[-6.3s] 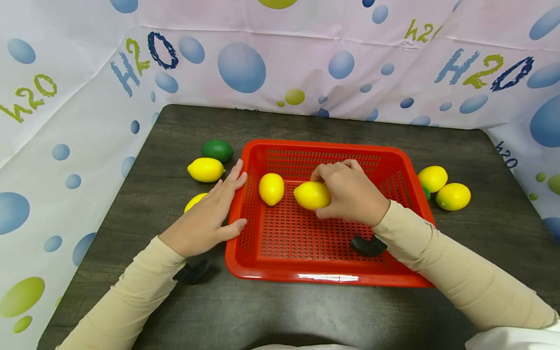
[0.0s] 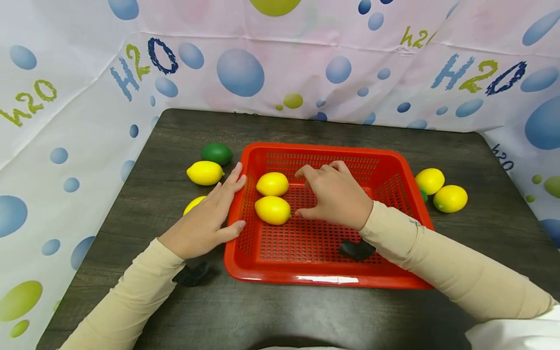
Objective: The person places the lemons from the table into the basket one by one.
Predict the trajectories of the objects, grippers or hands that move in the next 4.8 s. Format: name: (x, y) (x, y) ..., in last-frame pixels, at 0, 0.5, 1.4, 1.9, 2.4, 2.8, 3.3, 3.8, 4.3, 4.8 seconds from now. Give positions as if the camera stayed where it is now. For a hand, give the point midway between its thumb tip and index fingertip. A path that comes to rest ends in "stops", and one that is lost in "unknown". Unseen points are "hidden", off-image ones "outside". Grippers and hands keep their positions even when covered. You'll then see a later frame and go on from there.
right hand: (296, 197) (316, 189) (369, 168) (404, 169) (424, 178) (442, 179) (449, 181) (452, 184) (455, 188) (459, 189)

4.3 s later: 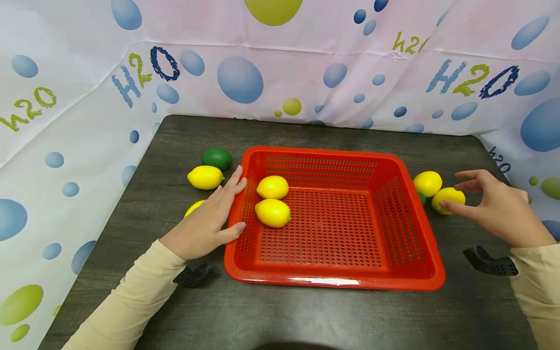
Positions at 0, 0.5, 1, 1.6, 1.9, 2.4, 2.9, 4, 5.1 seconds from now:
yellow lemon: (448, 201) (448, 201) (448, 201) (448, 201) (448, 201) (448, 203) (449, 207) (447, 209) (461, 198)
right hand: (452, 189) (456, 190) (458, 192) (456, 196) (457, 198) (455, 204) (464, 211) (457, 212) (470, 201)

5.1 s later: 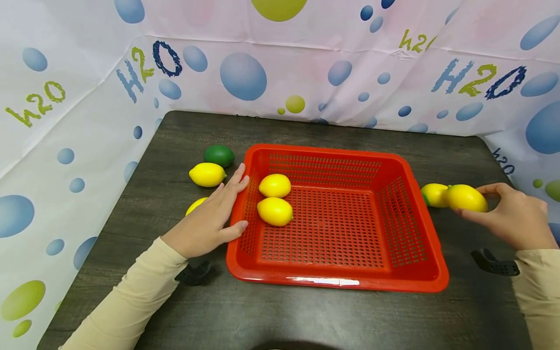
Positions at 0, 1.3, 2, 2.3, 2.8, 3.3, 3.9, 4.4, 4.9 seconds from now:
yellow lemon: (466, 199) (466, 181) (447, 171) (436, 167) (410, 162) (389, 163) (365, 164) (354, 164) (338, 170)
right hand: (474, 203) (473, 183) (453, 172) (442, 170) (415, 165) (392, 164) (368, 166) (356, 167) (340, 172)

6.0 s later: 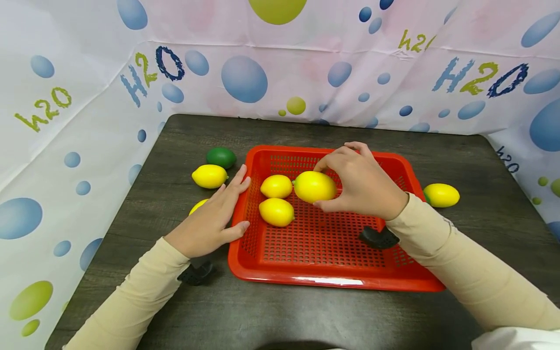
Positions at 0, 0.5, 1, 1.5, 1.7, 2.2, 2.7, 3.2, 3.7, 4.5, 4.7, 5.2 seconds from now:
yellow lemon: (315, 188) (307, 196) (302, 208) (296, 219) (295, 220) (291, 225) (287, 226) (285, 231) (281, 233) (274, 233) stops
right hand: (316, 189) (307, 198) (301, 209) (296, 221) (294, 222) (290, 225) (287, 228) (283, 231) (280, 234) (274, 234) stops

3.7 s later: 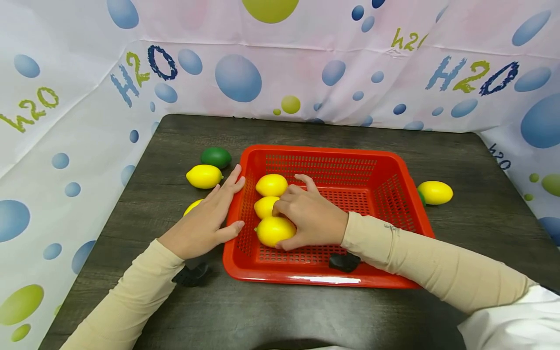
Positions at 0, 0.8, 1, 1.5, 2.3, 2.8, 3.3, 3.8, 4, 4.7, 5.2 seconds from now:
right hand: (275, 233) (269, 233) (268, 233) (267, 234) (262, 235) (263, 237) (268, 236) (271, 224) (281, 213) (312, 202) (323, 193)

